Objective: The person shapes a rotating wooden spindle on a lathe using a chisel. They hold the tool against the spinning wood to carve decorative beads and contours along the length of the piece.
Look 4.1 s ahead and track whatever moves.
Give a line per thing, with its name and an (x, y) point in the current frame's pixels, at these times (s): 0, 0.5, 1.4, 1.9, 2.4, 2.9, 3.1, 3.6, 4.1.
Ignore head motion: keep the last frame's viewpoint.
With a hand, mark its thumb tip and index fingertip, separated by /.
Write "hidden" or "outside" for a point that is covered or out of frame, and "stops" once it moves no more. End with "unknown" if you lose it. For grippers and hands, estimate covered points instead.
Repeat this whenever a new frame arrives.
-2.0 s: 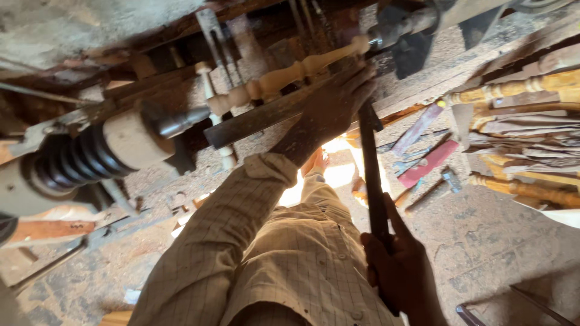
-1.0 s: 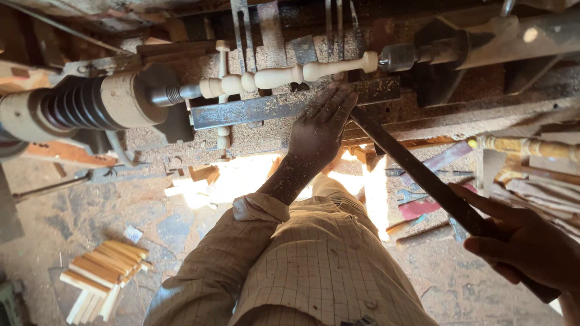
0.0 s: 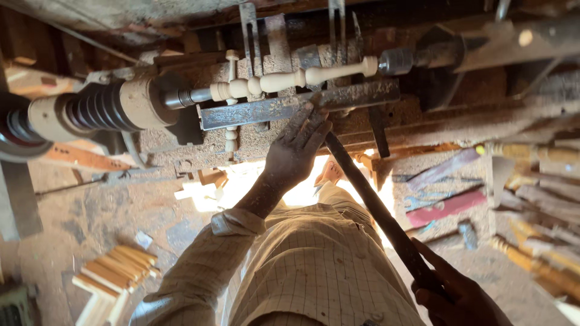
long narrow dark chisel: (373, 205) (319, 215) (312, 218) (354, 210) (400, 182) (383, 200) (362, 208) (323, 213) (340, 215)
left hand: (320, 136)/(327, 123) (312, 139)/(324, 115) (310, 127)/(331, 112) (322, 137)/(330, 113) (325, 131)/(317, 110) (325, 131)/(322, 109) (319, 132)/(322, 111) (320, 130)/(332, 112) (329, 120)/(342, 112)
right hand: (418, 297)/(418, 249) (310, 297)/(339, 263) (287, 290)/(322, 261) (369, 313)/(388, 271) (473, 253)/(466, 219) (446, 301)/(448, 263) outside/(413, 280) (306, 307)/(341, 275) (324, 312)/(358, 274)

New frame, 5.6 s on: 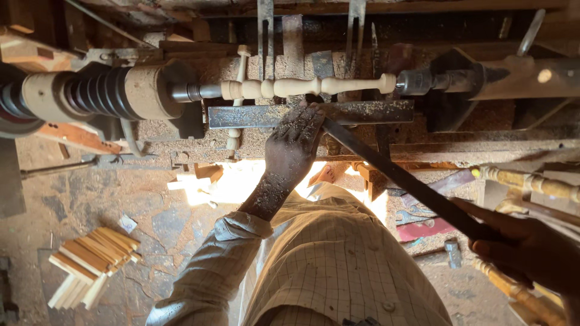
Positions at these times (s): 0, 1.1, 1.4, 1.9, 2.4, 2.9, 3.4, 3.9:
long narrow dark chisel: (408, 181) (295, 225) (290, 232) (353, 229) (398, 200) (415, 207) (366, 174) (341, 120)
left hand: (322, 129)/(320, 112) (327, 138)/(341, 121) (319, 133)/(338, 122) (322, 135)/(334, 115) (322, 129)/(324, 107) (306, 129)/(293, 108) (313, 85)/(306, 84) (314, 81)/(310, 78)
right hand: (475, 247)/(464, 210) outside/(358, 297) outside/(352, 295) outside/(430, 280) (452, 265)/(448, 219) (459, 282)/(449, 241) (381, 225)/(384, 200) (333, 132)/(354, 112)

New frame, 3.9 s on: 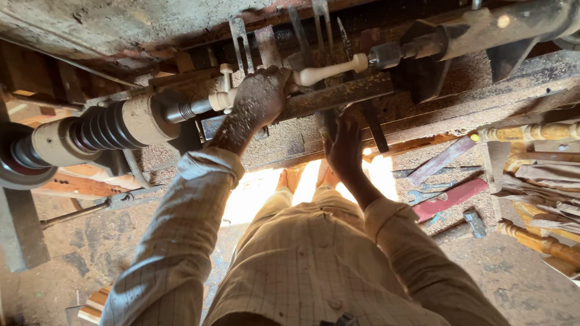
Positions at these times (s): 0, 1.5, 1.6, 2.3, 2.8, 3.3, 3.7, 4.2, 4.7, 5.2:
long narrow dark chisel: (317, 95) (285, 82) stops
wide flat chisel: hidden (317, 125) (328, 148) (288, 161) (296, 162) (311, 157) (315, 157) (314, 158) (308, 161) (312, 156)
left hand: (293, 81)/(289, 79) (280, 202)/(278, 195) (280, 196)/(278, 186) (281, 149)/(289, 128) (285, 146)/(295, 126) (287, 141)/(301, 121) stops
right hand: (322, 124)/(337, 100) (312, 132)/(318, 150) (333, 164)/(339, 171) (282, 214)/(299, 166) (292, 213)/(309, 169) (324, 210)/(325, 163) (329, 207)/(328, 160) (329, 210)/(330, 162) (326, 216)/(323, 164) (327, 211)/(329, 163)

